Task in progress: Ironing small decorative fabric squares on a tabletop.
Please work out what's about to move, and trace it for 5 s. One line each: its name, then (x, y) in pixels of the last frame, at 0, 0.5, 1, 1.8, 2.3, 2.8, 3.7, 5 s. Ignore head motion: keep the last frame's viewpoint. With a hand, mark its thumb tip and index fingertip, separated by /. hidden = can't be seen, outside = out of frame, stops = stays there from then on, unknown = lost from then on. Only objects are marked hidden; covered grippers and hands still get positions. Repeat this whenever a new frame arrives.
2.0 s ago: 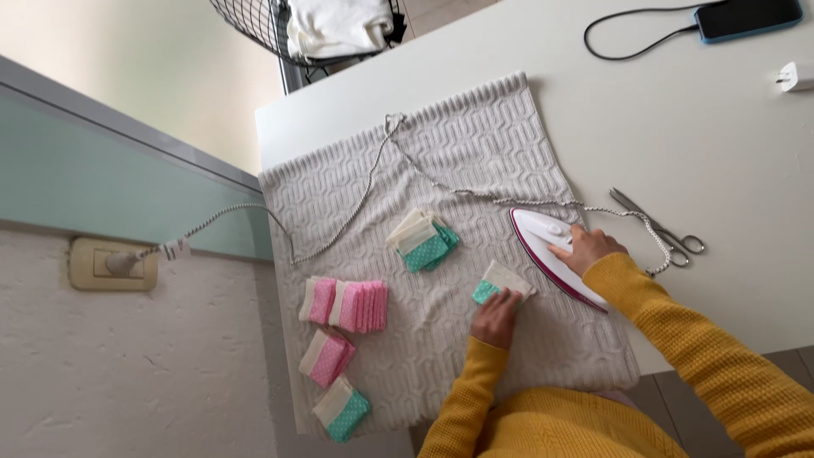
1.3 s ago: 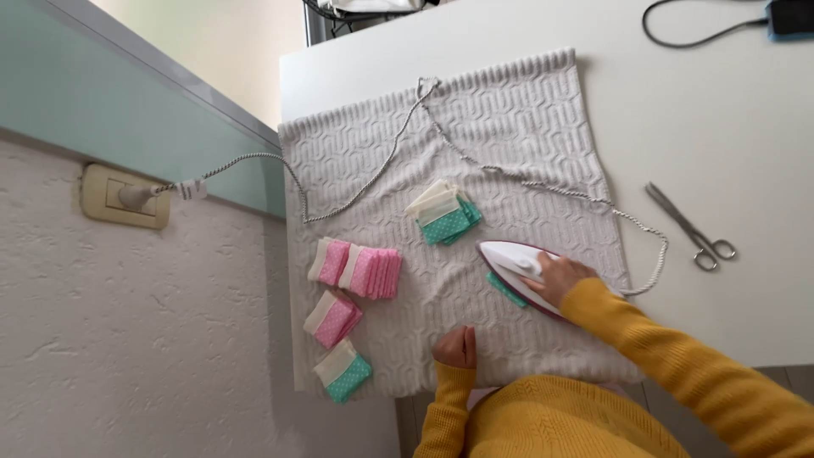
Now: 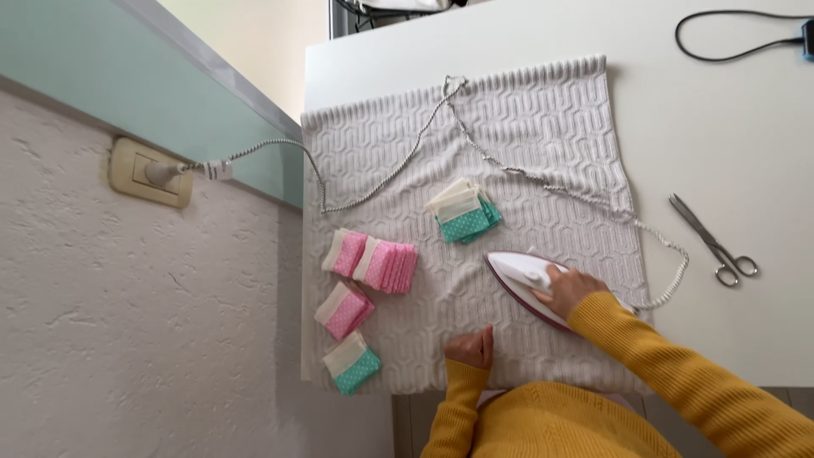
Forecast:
white and magenta iron: (541, 289) (544, 294) (536, 288) (540, 283) (542, 289) (573, 273) (605, 249) (610, 250)
teal and cream fabric square: (541, 275) (541, 275) (541, 275) (541, 275) (541, 275) (541, 275) (486, 217) (455, 209)
teal and cream fabric square: (351, 363) (351, 363) (351, 363) (351, 363) (351, 363) (351, 363) (351, 363) (434, 298)
left hand: (440, 338)/(438, 355) (480, 321)/(475, 342) (484, 323)/(479, 347) (487, 322)/(481, 345) (487, 320)/(482, 344) (511, 275)/(505, 269) (461, 217)/(458, 209) (432, 317)/(432, 305)
right hand: (534, 290)/(552, 273) (535, 295)/(553, 277) (531, 294)/(550, 279) (537, 289)/(557, 275) (535, 289)/(555, 273) (569, 267)/(590, 257) (603, 243)/(626, 236) (602, 242)/(631, 227)

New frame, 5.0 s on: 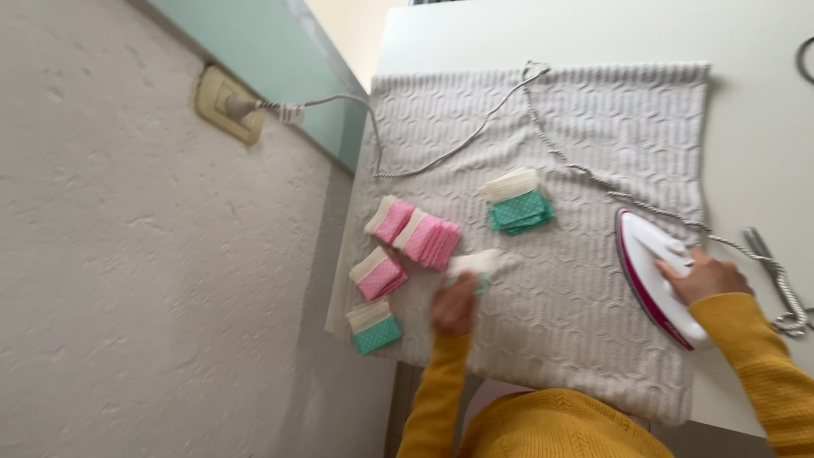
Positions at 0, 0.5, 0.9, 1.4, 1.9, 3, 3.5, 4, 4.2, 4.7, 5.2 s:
white and magenta iron: (663, 274) (661, 277) (587, 286) (654, 285) (684, 304) (591, 294) (579, 285) (583, 300) (570, 280) (588, 280) (597, 280)
teal and cream fabric square: (478, 271) (587, 286) (571, 291) (571, 291) (610, 280) (599, 203) stops
left hand: (470, 290)/(473, 278) (586, 328)/(594, 308) (535, 320)/(536, 309) (544, 293)/(538, 277) (588, 270)/(579, 263) (512, 268)/(513, 263) stops
right hand: (657, 263)/(691, 256) (653, 275)/(688, 270) (576, 289)/(596, 273) (648, 288)/(670, 270) (681, 301)/(709, 295) (585, 297)/(609, 290) (572, 286)/(597, 279) (577, 298)/(599, 292) (571, 285)/(593, 282) (587, 271)/(611, 266) (599, 273)/(620, 272)

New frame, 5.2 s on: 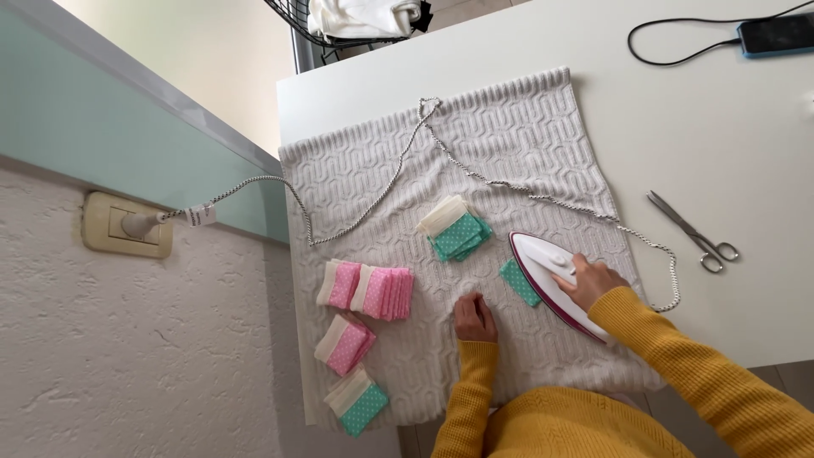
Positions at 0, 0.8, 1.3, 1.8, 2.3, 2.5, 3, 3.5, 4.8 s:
white and magenta iron: (557, 281) (532, 279) (533, 282) (557, 285) (594, 242) (599, 240) (602, 242) (593, 287) (556, 305)
teal and cream fabric square: (521, 280) (521, 280) (521, 280) (521, 280) (589, 257) (602, 256) (630, 245) (573, 283) (573, 283)
left hand: (479, 299)/(478, 295) (480, 299)/(480, 295) (482, 299)/(482, 293) (499, 279)/(493, 272) (523, 265)/(511, 259) (524, 266)/(512, 264) (529, 261)/(523, 249) (564, 347)/(568, 337) (501, 335)/(499, 357)
right hand: (556, 275)/(574, 266) (533, 285)/(550, 272) (533, 289)/(552, 276) (558, 281)/(575, 270) (595, 237)/(615, 228) (596, 235)/(618, 224) (600, 235)/(620, 225) (591, 289)/(602, 266) (555, 313)/(564, 293)

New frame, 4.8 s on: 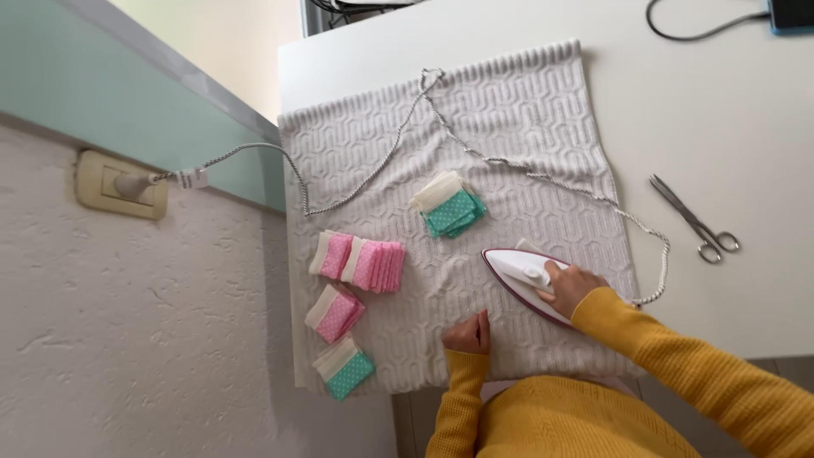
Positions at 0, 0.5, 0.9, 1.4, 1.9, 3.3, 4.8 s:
white and magenta iron: (538, 284) (534, 281) (536, 280) (547, 276) (578, 236) (594, 234) (558, 277)
teal and cream fabric square: (525, 246) (525, 246) (525, 246) (525, 246) (538, 268) (441, 207) (441, 207)
teal and cream fabric square: (343, 368) (343, 368) (343, 368) (343, 368) (343, 368) (345, 374) (516, 274)
left hand: (482, 311)/(480, 331) (482, 310)/(480, 331) (485, 309)/(482, 332) (483, 301)/(480, 313) (519, 252)/(507, 251) (365, 372)/(357, 363) (503, 317)/(500, 312)
right hand: (536, 291)/(547, 272) (536, 290)/(551, 273) (534, 284)/(549, 266) (548, 272)/(564, 252) (581, 231)/(601, 218) (592, 226)/(618, 212) (556, 282)/(562, 260)

